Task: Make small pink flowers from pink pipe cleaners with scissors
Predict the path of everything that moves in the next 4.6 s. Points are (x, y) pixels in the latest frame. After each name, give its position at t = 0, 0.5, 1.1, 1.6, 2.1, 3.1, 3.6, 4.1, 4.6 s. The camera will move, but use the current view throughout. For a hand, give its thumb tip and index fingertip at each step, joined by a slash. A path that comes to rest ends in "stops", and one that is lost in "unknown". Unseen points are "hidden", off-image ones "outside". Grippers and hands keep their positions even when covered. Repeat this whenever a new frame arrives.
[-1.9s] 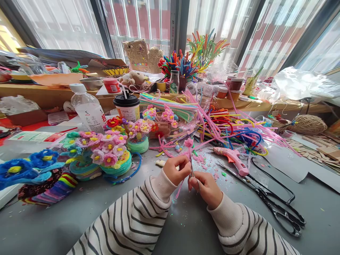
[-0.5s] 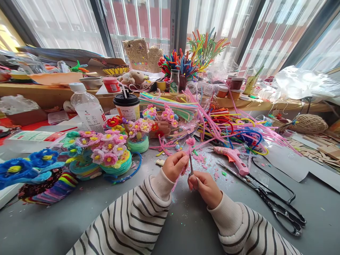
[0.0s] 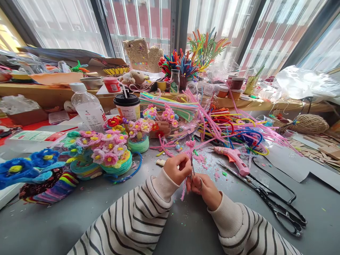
small metal scissors: (193, 172) (193, 170) (193, 169) (193, 168) (192, 169) (193, 168) (194, 168) (198, 164) (198, 163)
pink pipe cleaner flower with stem: (190, 152) (188, 151) (185, 151) (184, 149) (189, 151) (188, 151) (188, 150) (186, 148) (184, 142)
left hand: (190, 163)/(187, 170) (190, 163)/(187, 170) (189, 164)/(185, 170) (187, 158)/(184, 167) (191, 163)/(186, 170) (189, 164)/(184, 170) (190, 162)/(185, 170) (190, 160)/(186, 168) (189, 153)/(189, 154)
right hand: (196, 176)/(189, 193) (190, 175)/(191, 192) (191, 173)/(197, 191) (190, 172)/(197, 190) (193, 172)/(192, 189) (191, 173)/(193, 191) (190, 172)/(197, 188) (194, 168)/(199, 184) (195, 166)/(196, 183)

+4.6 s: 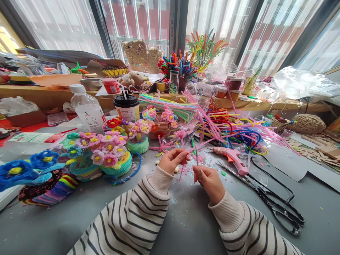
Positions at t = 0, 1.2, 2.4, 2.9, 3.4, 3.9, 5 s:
small metal scissors: (198, 163) (200, 163) (187, 178) stops
pink pipe cleaner flower with stem: (183, 142) (187, 139) (176, 134) (176, 134) (177, 135) (174, 134) (172, 133)
left hand: (188, 153)/(188, 155) (191, 157)/(187, 156) (182, 149)/(178, 148) (182, 149)/(179, 149) (182, 149)/(179, 149) (181, 148)/(177, 148) (180, 147)/(177, 147)
right hand: (194, 167)/(196, 184) (190, 170)/(191, 177) (191, 191)/(185, 202) (188, 190)/(184, 202) (187, 190)/(184, 201) (185, 189)/(186, 200) (186, 185)/(190, 196)

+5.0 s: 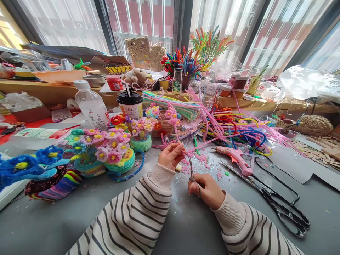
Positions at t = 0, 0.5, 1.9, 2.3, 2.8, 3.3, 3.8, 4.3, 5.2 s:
pink pipe cleaner flower with stem: (176, 132) (182, 133) (178, 133) (182, 134) (177, 134) (169, 134) (174, 133) (175, 133) (180, 134)
left hand: (183, 146)/(180, 145) (188, 150)/(185, 149) (186, 148)/(183, 148) (190, 151)/(186, 151) (186, 149)/(182, 149) (184, 148)/(180, 150) (187, 149)/(181, 151) (187, 149)/(180, 152) (188, 152)/(182, 154)
right hand: (190, 184)/(193, 195) (190, 190)/(192, 199) (196, 184)/(188, 195) (191, 186)/(192, 197) (187, 182)/(201, 191) (194, 179)/(194, 192) (191, 184)/(193, 195) (186, 183)/(200, 191) (186, 186)/(198, 194)

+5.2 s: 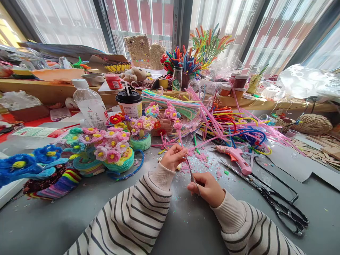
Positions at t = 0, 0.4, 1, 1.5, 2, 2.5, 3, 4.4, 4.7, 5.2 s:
small metal scissors: (192, 175) (192, 173) (192, 173) (198, 165) (202, 162) (201, 162) (204, 159) (197, 160) (197, 161) (196, 165)
pink pipe cleaner flower with stem: (179, 133) (173, 134) (177, 133) (162, 137) (167, 137) (167, 162) (188, 173) (185, 178) (185, 181) (187, 187)
left hand: (188, 151)/(181, 153) (185, 148)/(178, 151) (187, 150)/(180, 152) (184, 146)/(182, 148) (189, 148)/(188, 148) (190, 152)/(194, 151) (191, 157)/(198, 148) (195, 156)/(198, 158) (193, 154)/(192, 155) (197, 160)/(188, 156)
right hand: (186, 185)/(197, 192) (185, 180)/(200, 189) (185, 182)/(199, 191) (198, 173)/(192, 187) (203, 171)/(193, 186) (201, 167)/(192, 183) (200, 166)/(194, 177) (195, 173)/(189, 178) (193, 172)/(192, 176) (192, 175)/(194, 182)

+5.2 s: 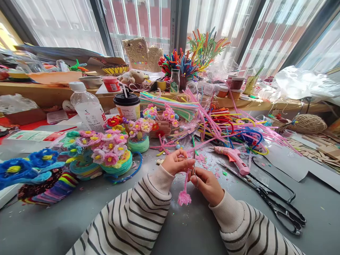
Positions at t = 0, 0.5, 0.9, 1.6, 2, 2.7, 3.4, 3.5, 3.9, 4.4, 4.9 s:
small metal scissors: (194, 166) (194, 164) (195, 164) (196, 163) (197, 163) (199, 162) stops
pink pipe cleaner flower with stem: (185, 189) (188, 190) (187, 193) (190, 194) (188, 193) (188, 197) (187, 197) (188, 195) (185, 195) stops
left hand: (195, 162)/(186, 158) (195, 163)/(190, 163) (196, 164)/(191, 165) (197, 166)/(192, 167) (196, 164)/(191, 164) (197, 169)/(194, 170) stops
right hand: (190, 177)/(193, 184) (189, 175)/(196, 185) (190, 178)/(194, 186) (192, 174)/(194, 186) (195, 173)/(197, 186) (196, 173)/(196, 184) (195, 172)/(198, 185) (195, 172)/(198, 184) (202, 171)/(195, 183) (200, 167)/(198, 182) (198, 169)/(195, 182)

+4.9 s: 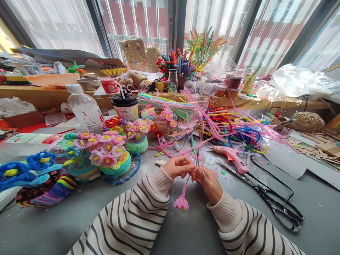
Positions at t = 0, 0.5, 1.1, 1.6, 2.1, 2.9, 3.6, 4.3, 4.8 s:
small metal scissors: (198, 161) (197, 162) (196, 162) (197, 162) (201, 159) (201, 162) (199, 163) (195, 165) (192, 171)
pink pipe cleaner flower with stem: (183, 194) (182, 192) (181, 192) (182, 190) (187, 168) (179, 141) (183, 138) (185, 136) (189, 136)
left hand: (195, 166)/(191, 169) (194, 164)/(190, 165) (196, 165)/(190, 167) (195, 165)/(190, 166) (184, 151)/(184, 149) (191, 161)/(181, 138) (193, 160)/(180, 141) (191, 156)/(189, 151) (191, 157)/(191, 148)
right hand: (196, 168)/(193, 181) (193, 168)/(197, 182) (193, 169)/(194, 182) (192, 169)/(197, 183) (196, 166)/(196, 180) (190, 168)/(193, 175) (188, 170)/(190, 176) (193, 174)/(187, 183) (189, 179)/(191, 188)

